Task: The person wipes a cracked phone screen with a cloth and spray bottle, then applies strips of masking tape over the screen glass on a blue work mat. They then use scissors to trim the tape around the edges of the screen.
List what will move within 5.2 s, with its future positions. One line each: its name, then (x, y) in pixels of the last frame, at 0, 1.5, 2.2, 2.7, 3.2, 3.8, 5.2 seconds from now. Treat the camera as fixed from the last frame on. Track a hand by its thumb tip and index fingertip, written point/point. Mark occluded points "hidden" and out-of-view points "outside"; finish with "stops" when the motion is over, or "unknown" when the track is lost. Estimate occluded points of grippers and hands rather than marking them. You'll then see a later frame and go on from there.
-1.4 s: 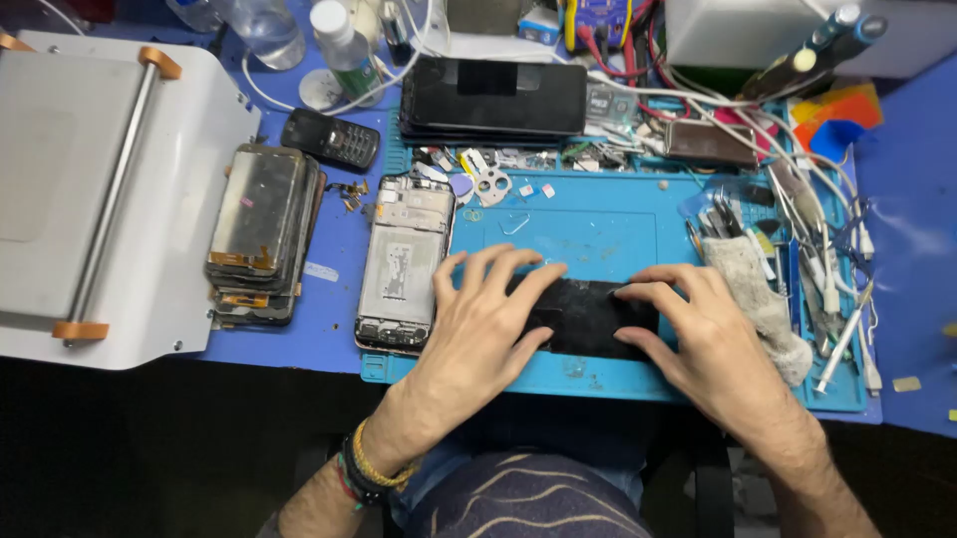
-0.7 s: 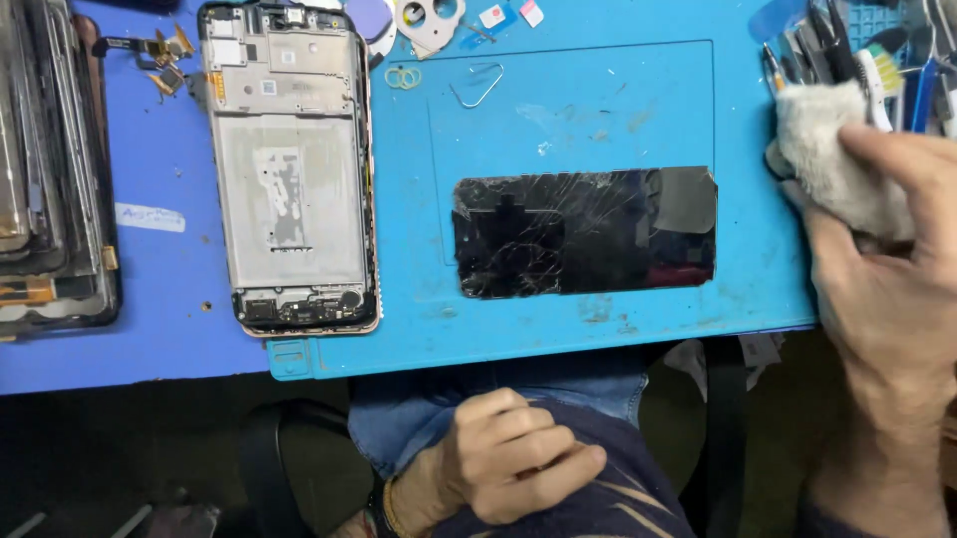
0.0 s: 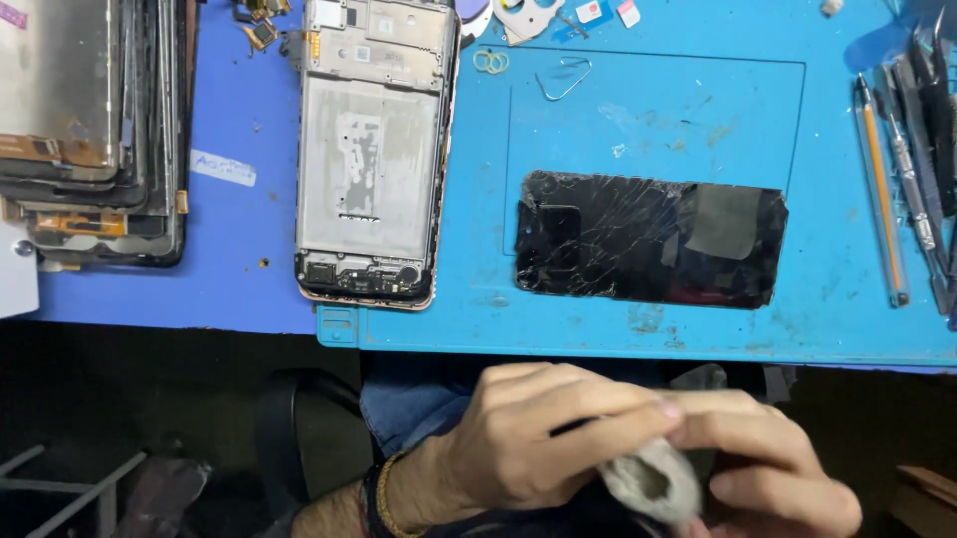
grey-white cleaning cloth: (652, 481) (551, 463) (446, 509) (373, 406) (86, 504) outside (203, 412)
left hand: (637, 453)/(673, 419) (476, 446)/(483, 428) outside/(476, 514) (361, 464)/(378, 402) (62, 495)/(147, 456) outside/(61, 494) (170, 438)/(219, 384)
right hand: (660, 530)/(707, 480) (595, 441)/(625, 413) (376, 139)/outside outside unknown

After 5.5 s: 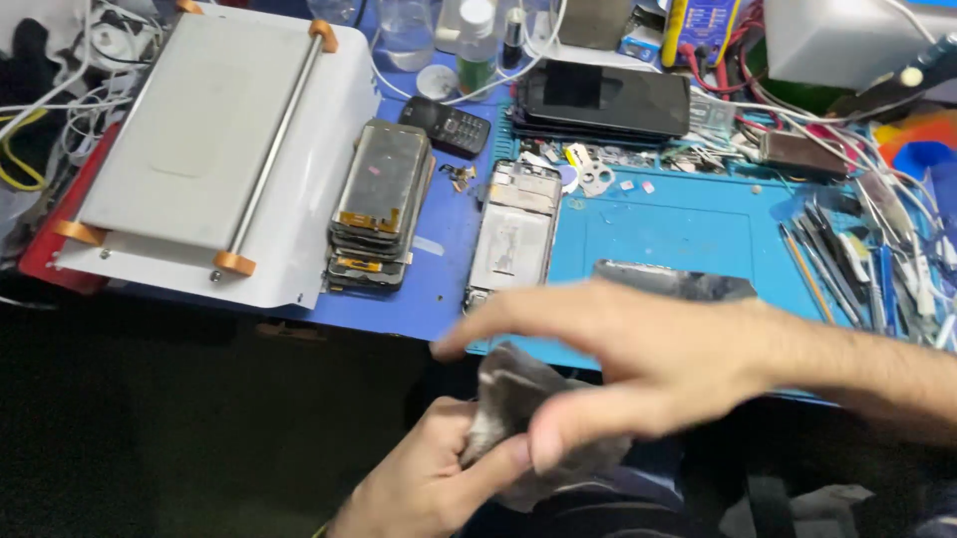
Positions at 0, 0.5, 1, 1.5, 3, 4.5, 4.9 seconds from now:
grey-white cleaning cloth: (535, 418) (687, 429) (794, 423) (852, 423) (768, 271) (739, 288) (721, 319)
left hand: (530, 449)/(542, 449) (683, 389)/(676, 390) (762, 406)/(747, 406) (777, 459)/(764, 437) (706, 314)/(702, 218) (672, 324)/(695, 205) (645, 322)/(658, 214)
right hand: (529, 422)/(457, 321) (692, 476)/(679, 455) (872, 434)/(821, 433) (914, 410)/(844, 397) (757, 332)/(735, 293) (736, 346)/(705, 304) (731, 360)/(700, 319)

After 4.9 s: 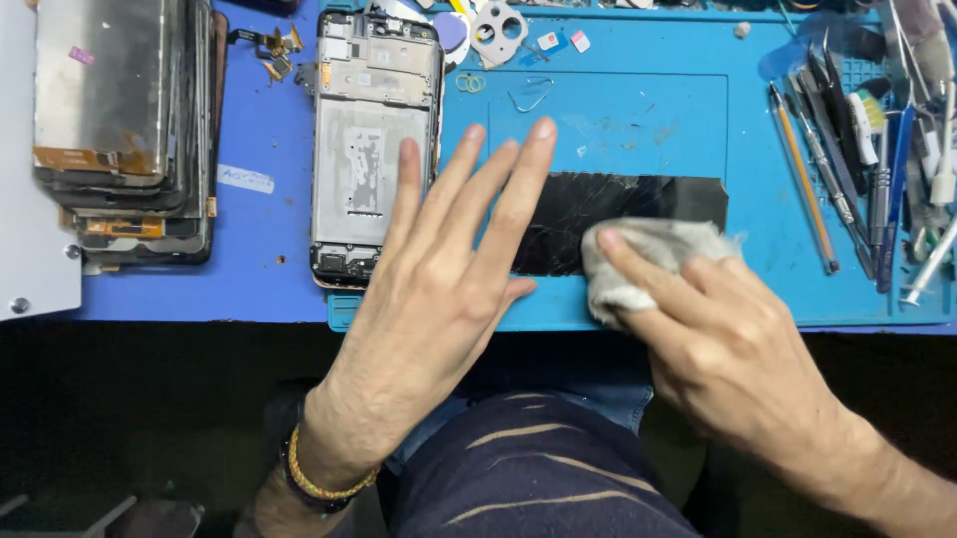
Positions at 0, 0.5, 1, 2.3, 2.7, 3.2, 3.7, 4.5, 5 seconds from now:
grey-white cleaning cloth: (655, 262) (599, 245) (582, 237) (606, 220) (673, 250) (737, 207) (638, 245) (759, 223) (762, 243)
left hand: (544, 295)/(548, 137) (521, 288)/(486, 128) (535, 332)/(480, 141) (549, 330)/(495, 138) (552, 299)/(524, 133) (552, 282)/(526, 88) (544, 281)/(534, 109) (537, 265)/(538, 169) (536, 265)/(544, 171)
right hand: (663, 318)/(626, 266) (616, 303)/(579, 260) (593, 309)/(560, 264) (587, 302)/(573, 252) (663, 312)/(638, 260) (674, 267)/(647, 208) (633, 307)/(613, 252) (703, 292)/(685, 231) (737, 300)/(713, 255)

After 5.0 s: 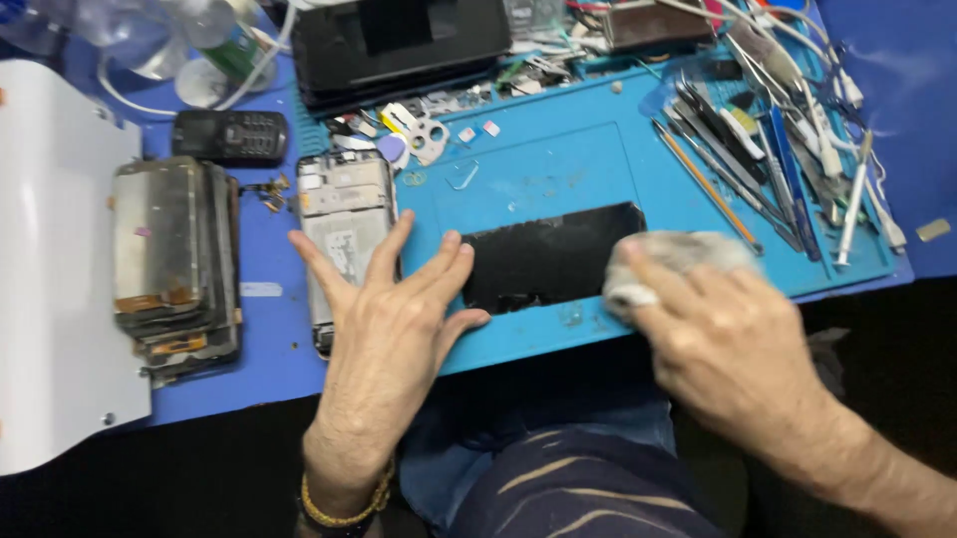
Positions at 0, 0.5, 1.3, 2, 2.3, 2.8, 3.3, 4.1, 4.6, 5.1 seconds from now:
grey-white cleaning cloth: (676, 269) (626, 269) (599, 265) (550, 280) (539, 271) (531, 277) (533, 279) (726, 188) (829, 138) (829, 138)
left hand: (489, 326)/(473, 254) (491, 323)/(477, 251) (484, 327)/(468, 255) (477, 326)/(456, 248) (492, 351)/(442, 241) (500, 356)/(437, 239) (505, 358)/(440, 244) (519, 330)/(450, 222) (492, 357)/(485, 356) (635, 465)/(582, 484)
right hand: (677, 322)/(641, 288) (634, 296)/(620, 264) (598, 317)/(580, 293) (549, 333)/(529, 301) (529, 337)/(511, 306) (522, 348)/(496, 315) (528, 348)/(506, 314) unknown

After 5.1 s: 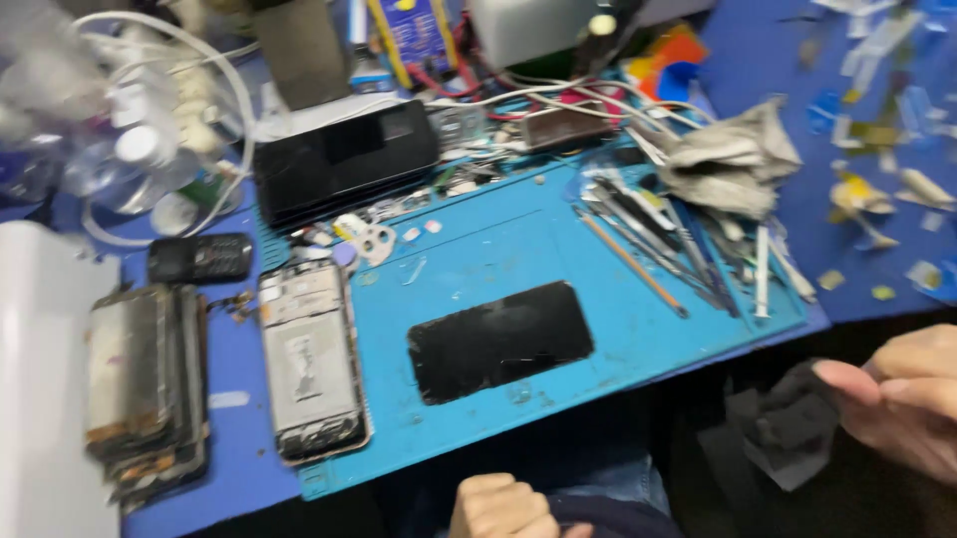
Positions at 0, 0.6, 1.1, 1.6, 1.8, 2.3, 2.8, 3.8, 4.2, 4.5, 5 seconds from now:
roll of masking tape: hidden outside outside (795, 455) (727, 503) (511, 385) (478, 348) (591, 303) (603, 309) (590, 303) (597, 307)
left hand: (568, 518)/outside (569, 497)/(539, 535) (604, 514)/(600, 530) outside/(674, 522) outside/(615, 509) (444, 447)/(432, 415) (414, 388)/(402, 384) (381, 377)/(371, 390) (390, 381)/(371, 398) (389, 382)/(371, 388) (403, 402)/(389, 387)
right hand: (861, 378)/(938, 401) outside outside outside/(838, 535) outside/(732, 515) (523, 461)/(510, 422) (498, 421)/(487, 380) (666, 355)/(613, 330) (672, 362)/(629, 343) stops

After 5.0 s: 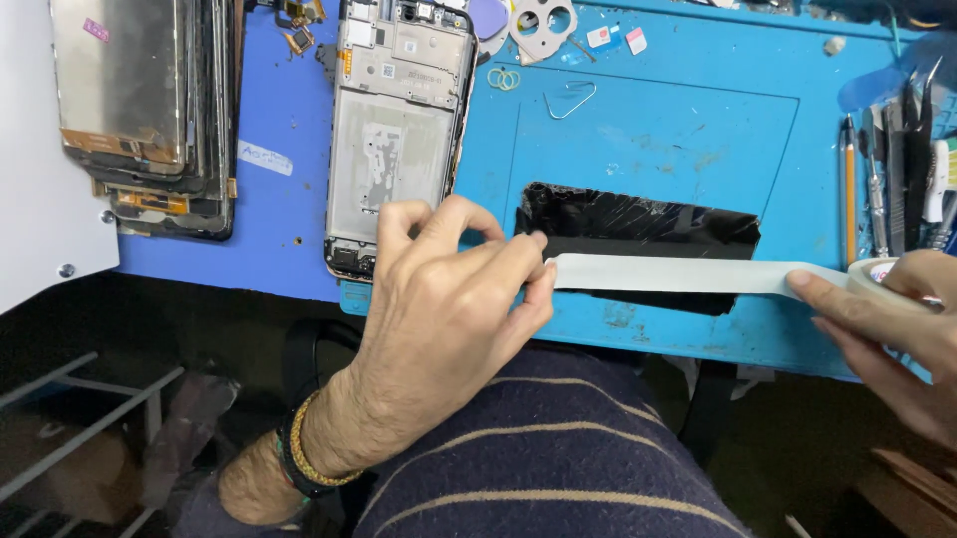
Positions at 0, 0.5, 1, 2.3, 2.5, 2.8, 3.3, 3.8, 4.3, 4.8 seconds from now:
roll of masking tape: (909, 291) (907, 266) (900, 260) (895, 261) (898, 260) (904, 258) outside outside outside outside
left hand: (546, 276)/(537, 246) (531, 214)/(509, 212) (533, 211)/(510, 208) (531, 208)/(505, 202) (531, 206)/(504, 199) (535, 205)/(498, 209) (586, 284)/(597, 220) (632, 354)/(584, 217) (674, 371)/(646, 210) (755, 399)/(796, 242)
right hand: (829, 333)/(788, 281) (813, 295)/(768, 244) (786, 292)/(765, 241) (810, 294)/(778, 238) (795, 285)/(777, 227) (787, 281)/(765, 217) (814, 270)/(831, 231) (829, 300)/(824, 249) (829, 299)/(837, 253) (837, 309)/(851, 257)

